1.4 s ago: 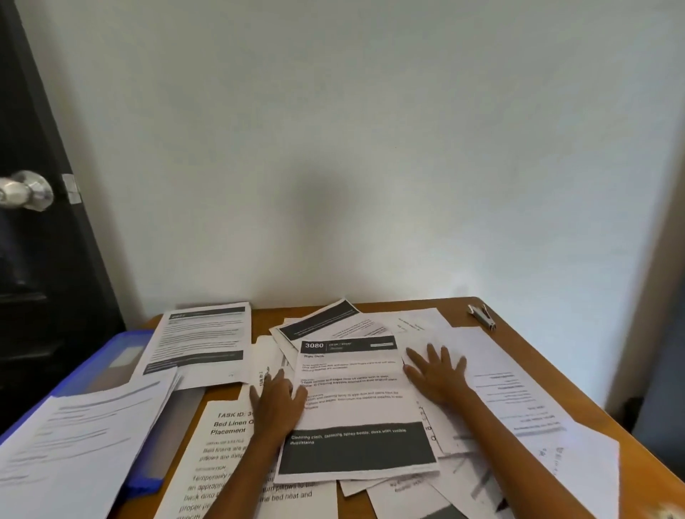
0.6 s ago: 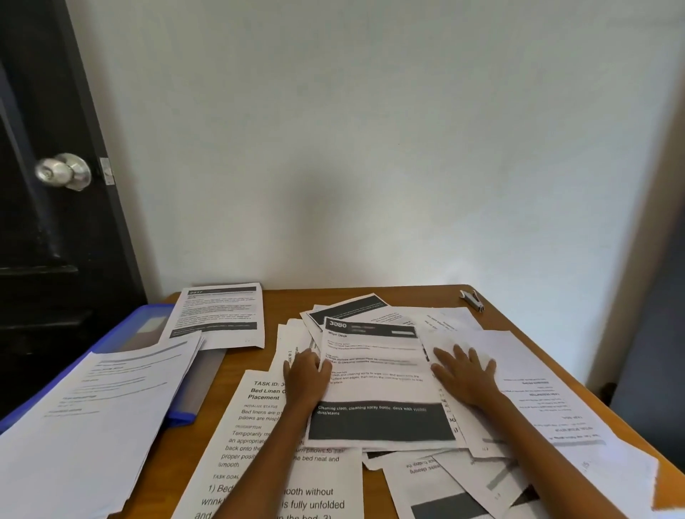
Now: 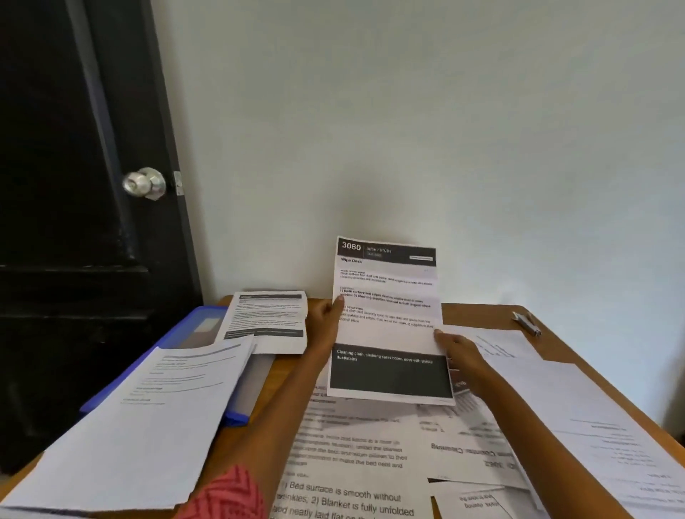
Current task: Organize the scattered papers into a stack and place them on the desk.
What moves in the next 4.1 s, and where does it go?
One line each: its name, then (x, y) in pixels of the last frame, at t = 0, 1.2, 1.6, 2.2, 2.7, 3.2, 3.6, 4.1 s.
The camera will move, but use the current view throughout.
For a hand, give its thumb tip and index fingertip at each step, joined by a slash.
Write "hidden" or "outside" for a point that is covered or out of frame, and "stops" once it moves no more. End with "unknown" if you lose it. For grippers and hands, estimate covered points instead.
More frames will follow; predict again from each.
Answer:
3080 sheet with wide black bands: (387, 319) (354, 318) (333, 320) (320, 328) (313, 329) stops
Dressing Table sheet: (401, 320) (401, 320) (401, 320) (401, 320) (401, 320) (401, 320) (416, 344) (384, 319)
left hand: (340, 298)/(342, 312) (298, 335)/(294, 331) (288, 345)/(284, 317) (292, 341)/(288, 329) (337, 339)/(336, 332) (377, 356)/(379, 347) (365, 360)/(369, 355) (305, 341)/(349, 353)
right hand: (434, 332)/(434, 340) (391, 327)/(392, 322) (366, 321)/(368, 317) (356, 309)/(359, 315) (405, 325)/(405, 322) (417, 384)/(420, 348) (423, 383)/(418, 362) (460, 324)/(449, 311)

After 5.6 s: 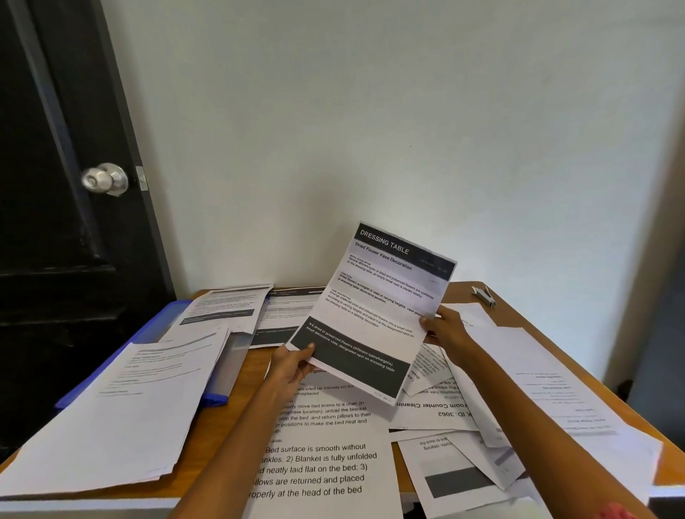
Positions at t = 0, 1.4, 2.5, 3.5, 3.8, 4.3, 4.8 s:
Dressing Table sheet: (372, 310) (341, 283) (288, 316) stops
Guest Tray Preparation sheet: (428, 369) (428, 369) (428, 369) (419, 333) (396, 322) (347, 300) (340, 321)
left hand: (316, 349)/(312, 341) (271, 336)/(262, 326) (270, 330)/(263, 327) (349, 364)/(345, 346) (361, 353)/(345, 324) (310, 275)/(306, 272) (289, 273)/(286, 267)
right hand: (419, 318)/(417, 311) (377, 298)/(377, 286) (326, 303)/(334, 300) (376, 352)/(377, 346) (381, 311)/(379, 302) (387, 249)/(394, 240) (381, 283)/(376, 282)

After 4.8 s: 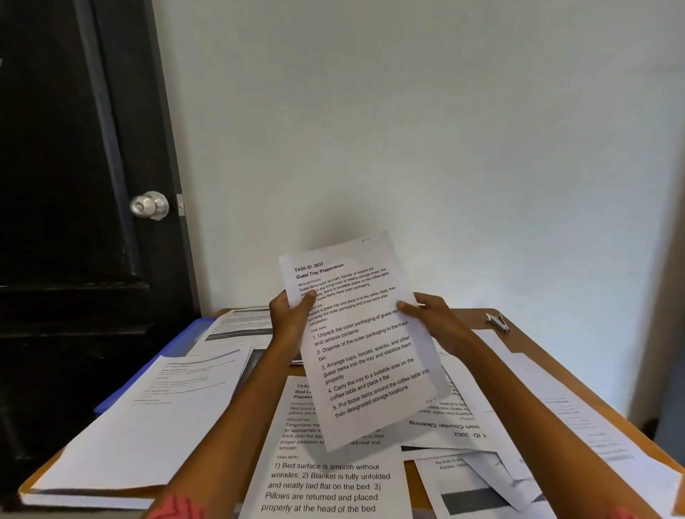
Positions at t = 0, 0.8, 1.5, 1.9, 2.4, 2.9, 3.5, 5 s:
Guest Tray Preparation sheet: (362, 337) (406, 354) (408, 353) (338, 402) (274, 450) (263, 455) (263, 455) hidden
Bed Linen Organization sheet: (326, 455) (336, 463) (389, 450) (384, 462) (384, 462) (392, 443) (421, 361) (261, 474)
Bathroom Counter Cleaning sheet: (455, 419) (455, 419) (455, 419) (455, 419) (455, 419) hidden hidden (420, 401)
left hand: (313, 293)/(310, 287) (317, 415)/(291, 384) (341, 386)/(321, 371) (243, 372)/(244, 371) (276, 422)/(264, 426) (309, 424)/(296, 416) (301, 428)/(296, 426) (300, 406)/(295, 403)
right hand: (397, 304)/(393, 304) (451, 357)/(452, 348) (450, 348)/(449, 342) (381, 380)/(379, 367) (313, 403)/(317, 402) (398, 436)/(430, 386) (476, 313)/(473, 317) (377, 417)/(388, 384)

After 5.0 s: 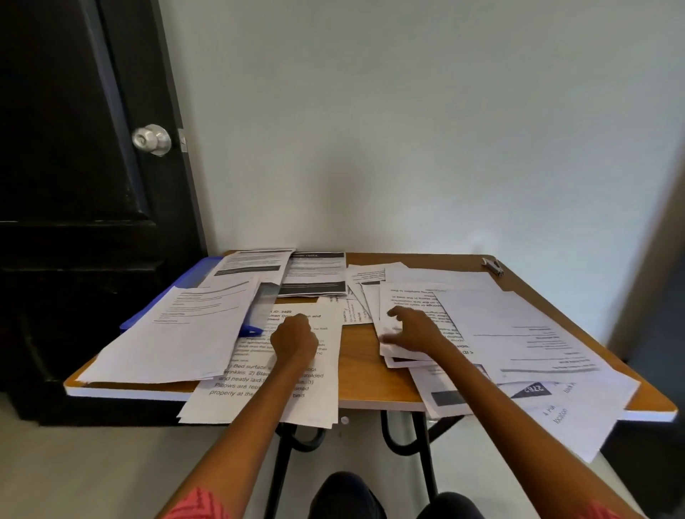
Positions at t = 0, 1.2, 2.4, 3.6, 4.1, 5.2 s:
Bathroom Counter Cleaning sheet: (417, 321) (380, 282) (359, 321) (282, 363) stops
sheet with thin gray header: (514, 334) (514, 334) (514, 334) (522, 331) (449, 280) (381, 307)
left hand: (307, 327)/(303, 325) (262, 275)/(275, 283) (287, 318)/(280, 302) (338, 322)/(341, 316) (339, 304)/(339, 304) (328, 312)/(326, 300)
right hand: (378, 336)/(388, 311) (453, 271)/(445, 273) (406, 312)/(405, 306) (447, 327)/(469, 322) (456, 285)/(446, 281) (419, 309)/(422, 301)

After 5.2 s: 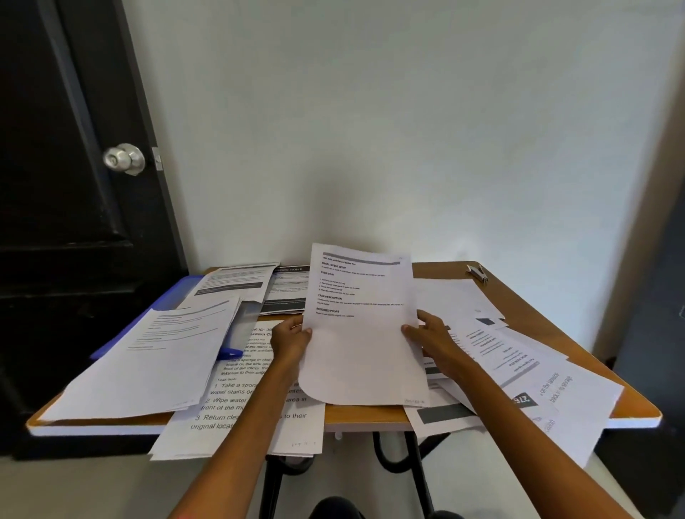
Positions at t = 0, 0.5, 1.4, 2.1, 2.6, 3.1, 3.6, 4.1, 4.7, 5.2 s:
sheet with thin gray header: (362, 324) (300, 317) (154, 360) (150, 357) (150, 357) (150, 357) (150, 357) (150, 357) (150, 357) (129, 358)
sheet with two narrow black bands: (408, 362) (408, 362) (408, 362) (389, 304) (356, 277) (349, 313) (315, 300) (329, 275) (299, 267) (258, 268)
left hand: (310, 331)/(308, 318) (255, 327)/(252, 318) (158, 333)/(141, 321) (306, 324)/(297, 305) (253, 289)/(301, 299) (309, 319)/(308, 305) (278, 308)/(274, 297) (242, 300)/(239, 289) (236, 318)/(224, 312) (207, 299)/(204, 303)
right hand: (401, 323)/(405, 314) (343, 310)/(344, 298) (241, 315)/(245, 323) (358, 325)/(361, 317) (406, 274)/(394, 277) (391, 294)/(388, 293) (374, 316)/(374, 306) (378, 300)/(379, 288) (344, 288)/(347, 279) (299, 278)/(299, 267)

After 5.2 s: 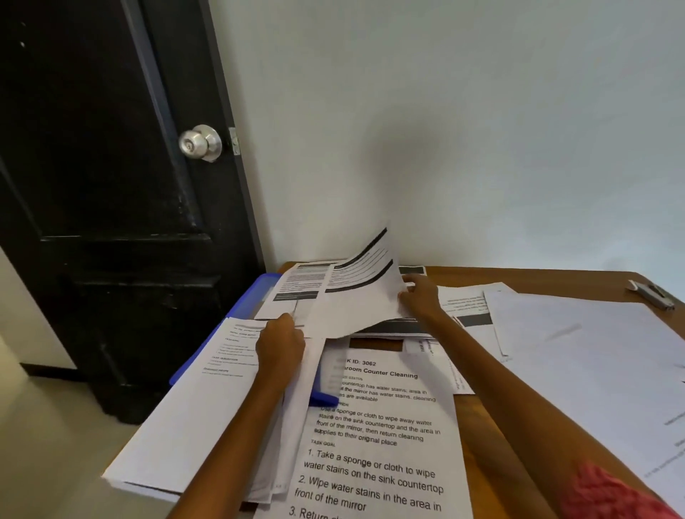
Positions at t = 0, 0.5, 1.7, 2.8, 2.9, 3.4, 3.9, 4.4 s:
sheet with thin gray header: (209, 405) (224, 398) stops
sheet with two narrow black bands: (359, 289) (379, 269) (324, 287) stops
sheet with thin gray header: (610, 385) (610, 385) (610, 385) outside outside (513, 355) (510, 391) (472, 346)
left hand: (293, 320)/(288, 322) (324, 340)/(311, 335) (350, 323)/(339, 310) (468, 379)/(483, 388) (472, 378)/(485, 393) (411, 348)/(451, 363) (449, 371)/(446, 348) (407, 363)/(393, 345)
right hand: (401, 296)/(400, 279) (424, 270)/(420, 256) (391, 291)/(391, 289) (533, 430)/(534, 405) (552, 399)/(552, 380) (607, 366)/(597, 363) (601, 361)/(589, 349) (534, 326)/(534, 333)

